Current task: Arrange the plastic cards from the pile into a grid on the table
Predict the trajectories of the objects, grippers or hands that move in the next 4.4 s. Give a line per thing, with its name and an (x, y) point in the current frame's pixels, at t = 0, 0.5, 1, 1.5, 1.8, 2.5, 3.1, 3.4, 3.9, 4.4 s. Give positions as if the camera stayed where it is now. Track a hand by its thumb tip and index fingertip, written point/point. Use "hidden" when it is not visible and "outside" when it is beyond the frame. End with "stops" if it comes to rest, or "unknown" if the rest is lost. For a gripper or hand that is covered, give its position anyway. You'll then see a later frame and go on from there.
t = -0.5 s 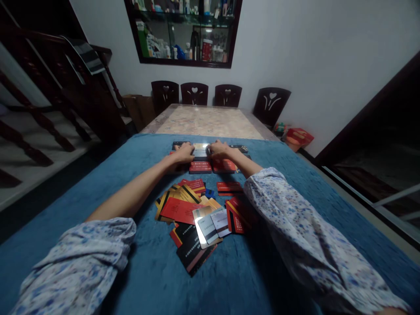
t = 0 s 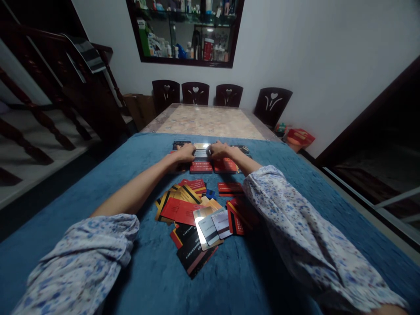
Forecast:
left hand: (192, 159)/(195, 155) (191, 160)/(196, 155) (191, 160)/(196, 155) (191, 157)/(196, 152) (193, 157)/(197, 153) (202, 163)/(206, 161) (214, 179)/(218, 181) (221, 188)/(220, 192) (220, 195)/(218, 194) (219, 192)/(218, 194)
right hand: (211, 159)/(209, 157) (211, 159)/(208, 157) (210, 160)/(207, 157) (208, 158)/(206, 148) (213, 151)/(211, 151) (223, 160)/(221, 162) (237, 179)/(233, 176) (239, 189)/(234, 184) (240, 195)/(233, 188) (240, 190)/(234, 189)

